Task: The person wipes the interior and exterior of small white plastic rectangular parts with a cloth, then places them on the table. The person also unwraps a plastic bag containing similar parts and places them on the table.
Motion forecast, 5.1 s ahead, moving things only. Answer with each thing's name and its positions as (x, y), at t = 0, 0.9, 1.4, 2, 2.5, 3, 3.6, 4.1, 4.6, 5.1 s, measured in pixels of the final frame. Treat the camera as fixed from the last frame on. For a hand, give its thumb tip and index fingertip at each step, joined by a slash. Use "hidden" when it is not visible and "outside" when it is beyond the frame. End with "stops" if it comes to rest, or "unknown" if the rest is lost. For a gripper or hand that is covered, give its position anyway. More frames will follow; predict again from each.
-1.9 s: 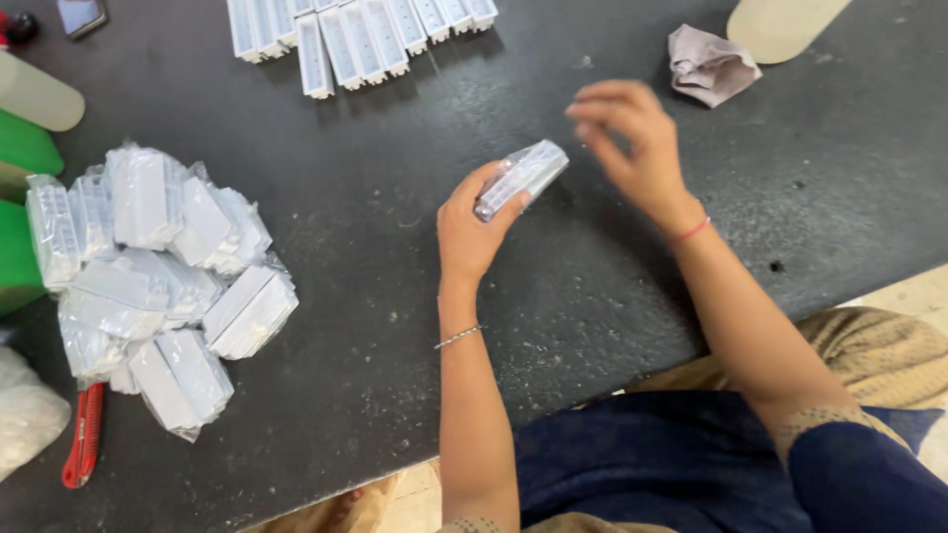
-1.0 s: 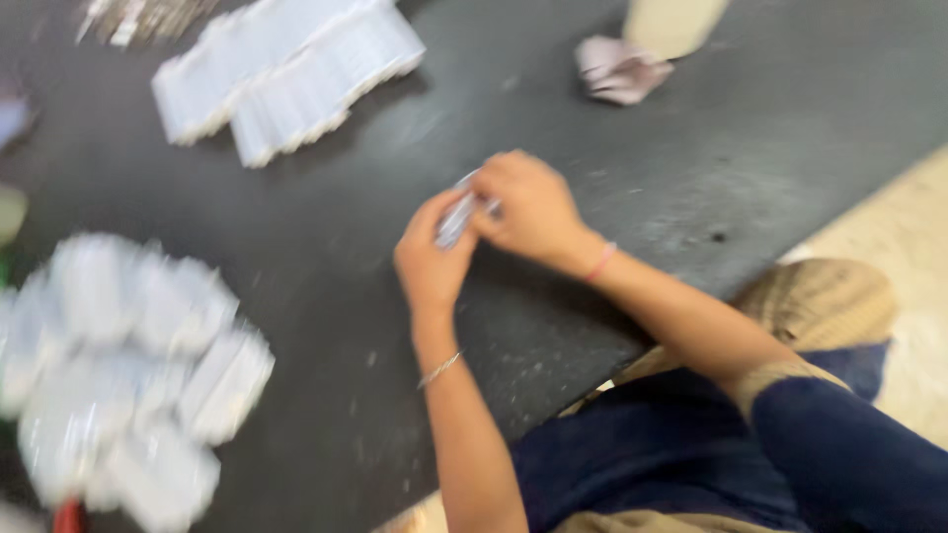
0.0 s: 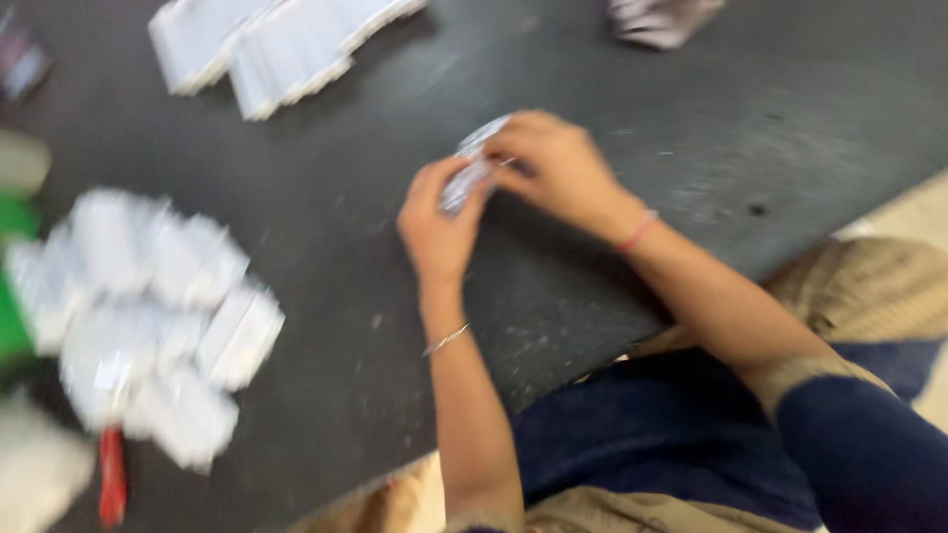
clear plastic bag: (474, 163) (492, 155) (491, 153) (494, 175) (502, 168) (503, 162) (502, 157) (499, 157) (502, 148) (498, 150)
left hand: (483, 179)/(463, 161) (496, 152)/(484, 144) (477, 157)/(474, 149) (474, 172)/(473, 156) (479, 164)/(474, 155) (481, 152)/(474, 147) (476, 145)/(474, 146) (470, 143)/(469, 146) (491, 152)/(486, 140) (481, 143)/(476, 134)
right hand: (493, 172)/(491, 150) (508, 143)/(499, 130) (499, 165)/(487, 133) (502, 163)/(493, 148) (505, 159)/(494, 142) (507, 149)/(498, 131) (508, 142)/(494, 133) (504, 143)/(489, 138) (519, 130)/(501, 120) (505, 137)/(496, 122)

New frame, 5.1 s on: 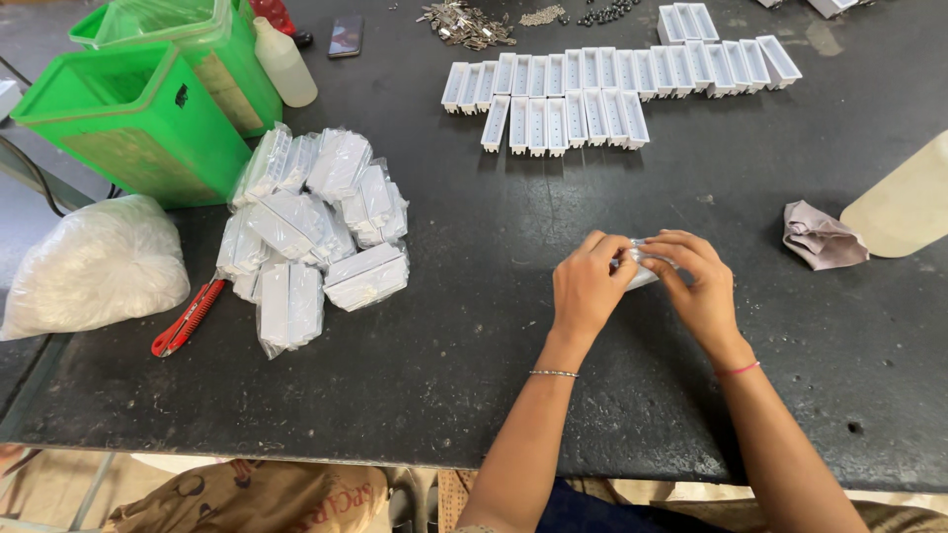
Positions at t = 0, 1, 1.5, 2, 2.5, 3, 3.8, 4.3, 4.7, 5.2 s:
left hand: (628, 254)/(627, 246) (629, 255)/(627, 247) (638, 262)/(629, 253) (628, 250)/(630, 249) (644, 262)/(625, 254) (619, 244)/(605, 244) (621, 252)/(616, 250) (631, 256)/(614, 242) (616, 251)/(617, 240) (639, 251)/(636, 242)
right hand: (647, 261)/(647, 246) (651, 255)/(656, 253) (653, 254)/(658, 251) (657, 253)/(659, 252) (662, 252)/(668, 250) (680, 241)/(681, 245) (645, 263)/(652, 259) (665, 255)/(669, 245) (688, 245)/(693, 241) (637, 275)/(652, 257)

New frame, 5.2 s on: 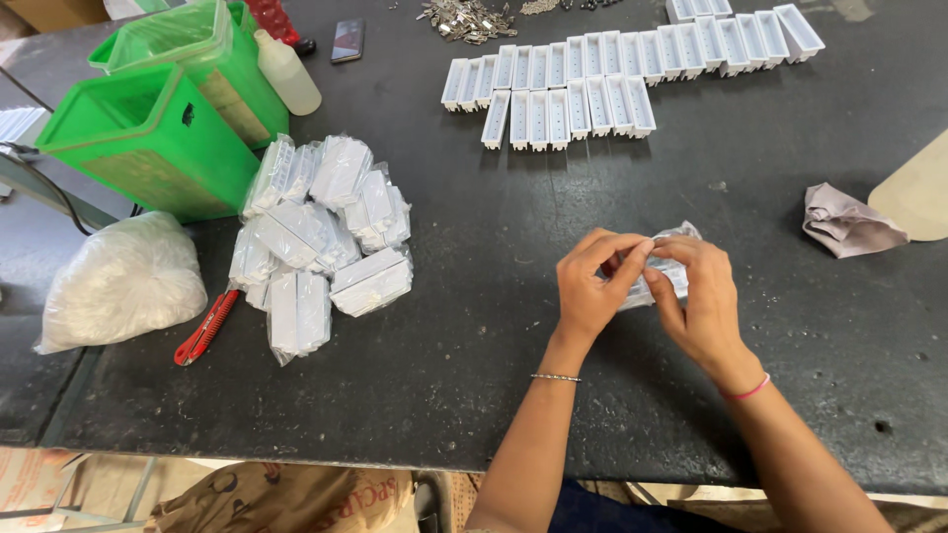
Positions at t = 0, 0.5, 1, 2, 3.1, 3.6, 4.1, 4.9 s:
clear plastic bag: (656, 269) (630, 270) (674, 265) (642, 249) (674, 250) (672, 256) (668, 253) (633, 248)
white rectangular plastic part: hidden hidden (650, 283) (593, 255) (631, 259) (626, 266) (650, 255) (657, 239)
white rectangular plastic part: hidden hidden (671, 274) (623, 251) (662, 261) (670, 265) (678, 266) (685, 258)
left hand: (646, 245)/(642, 236) (624, 238)/(618, 230) (651, 289)/(639, 250) (603, 203)/(606, 204) (619, 199)/(633, 206) (625, 207)/(632, 209) (609, 203)/(622, 208) (598, 203)/(599, 209)
right hand: (645, 270)/(660, 251) (625, 307)/(632, 259) (676, 249)/(683, 237) (681, 246)/(673, 244) (674, 254)/(676, 238) (679, 263)/(670, 227) (687, 262)/(684, 232) (693, 233)/(698, 213)

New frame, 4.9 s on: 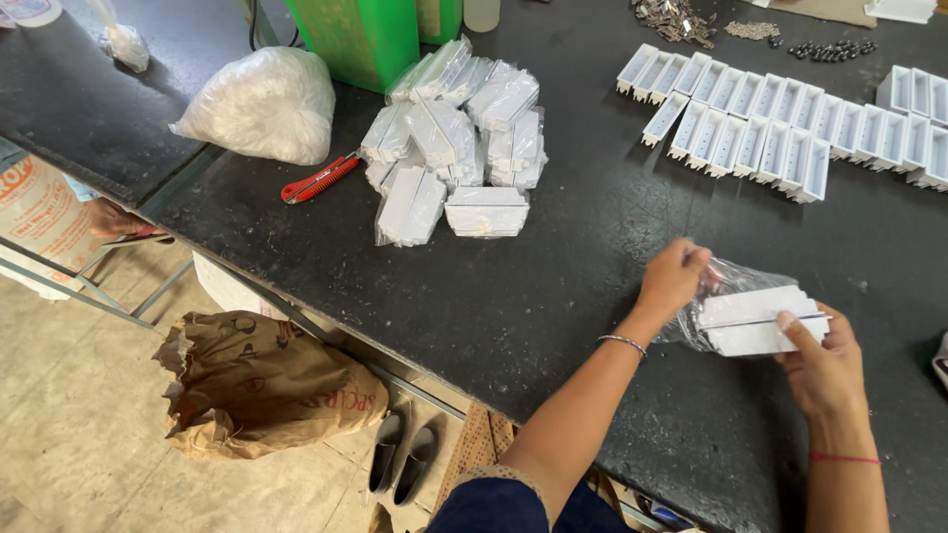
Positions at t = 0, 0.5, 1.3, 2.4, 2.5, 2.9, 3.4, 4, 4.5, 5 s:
clear plastic bag: (721, 302) (724, 294) (722, 314) (722, 330) (722, 331) (713, 307) (807, 287) (860, 323) hidden hidden
white rectangular plastic part: (752, 305) (849, 313) (773, 303) (748, 295) (760, 305) stops
white rectangular plastic part: (767, 336) (845, 341) (785, 336) (834, 313) (814, 307) stops
bagged pack of white plastic parts: (486, 212) (486, 212) (486, 212) (486, 212) (486, 212) (486, 212) (486, 212) (486, 212) (490, 212) (531, 255)
left hand: (716, 243)/(710, 250) (731, 269)/(698, 237) (745, 290)/(745, 260) (743, 295)/(724, 278) (754, 302)/(731, 283) (717, 265)/(726, 254) (759, 253)/(812, 281) (579, 196)/(551, 174) (534, 213)/(508, 173) (541, 270)/(512, 228)
right hand: (790, 316)/(801, 301) (877, 323)/(911, 315) (806, 313)/(808, 304) (817, 333)/(843, 342) (787, 329)/(820, 336) (760, 327)/(803, 293) (747, 319)/(771, 283) (894, 325)/(875, 327) unknown

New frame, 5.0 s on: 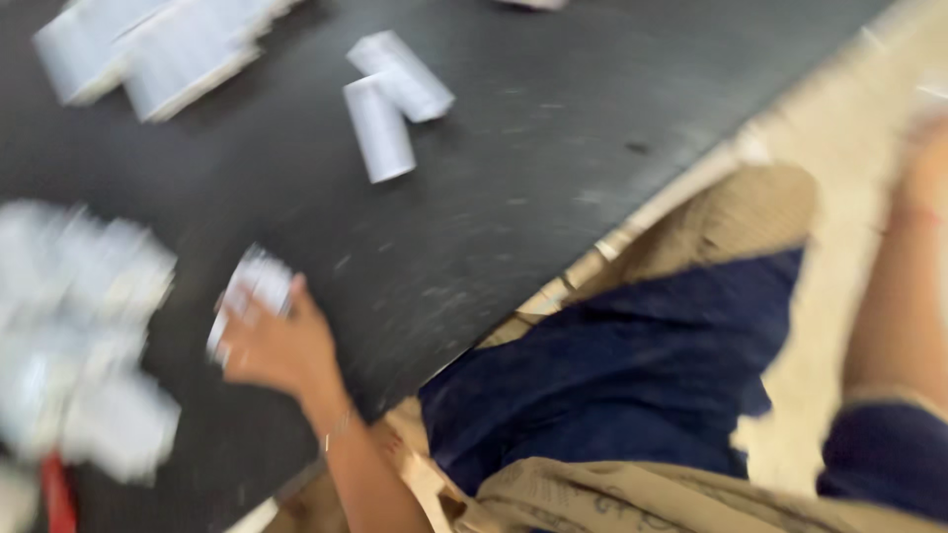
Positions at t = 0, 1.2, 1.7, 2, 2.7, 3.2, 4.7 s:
bagged pack of white plastic parts: (252, 303) (326, 262) (321, 220) (309, 187) (321, 151) (326, 183) (331, 204)
left hand: (296, 276)/(237, 285) (390, 228)/(324, 222) (379, 172)/(319, 171) (358, 136)/(296, 141) (369, 152)/(307, 131) (345, 178)/(340, 163) (344, 198)/(315, 169)

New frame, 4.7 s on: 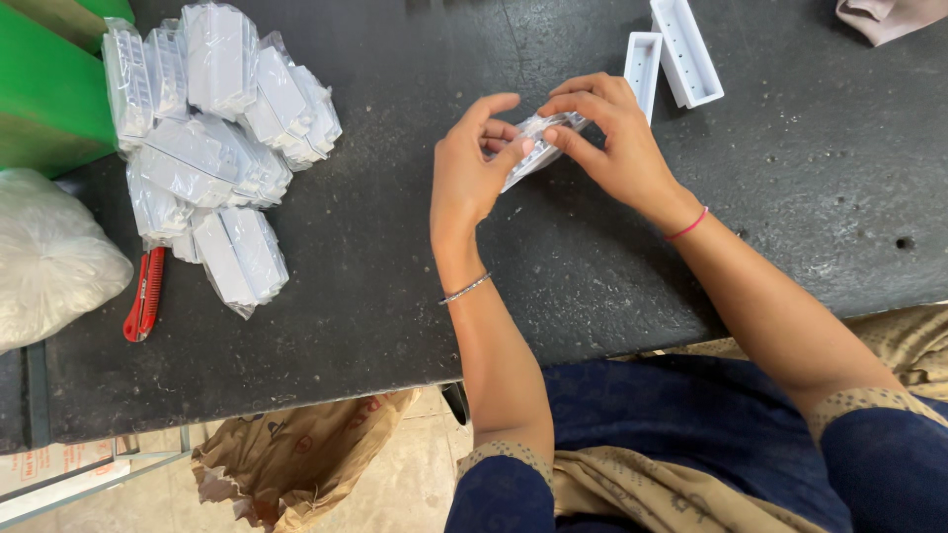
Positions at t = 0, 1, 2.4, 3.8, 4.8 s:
left hand: (530, 143)/(515, 100) (522, 100)/(502, 89) (544, 127)/(553, 98) (551, 109)/(549, 102) (465, 101)/(465, 97)
right hand: (550, 138)/(549, 114) (555, 139)/(556, 129) (560, 125)/(569, 110) (560, 127)/(569, 110) (563, 137)/(567, 128)

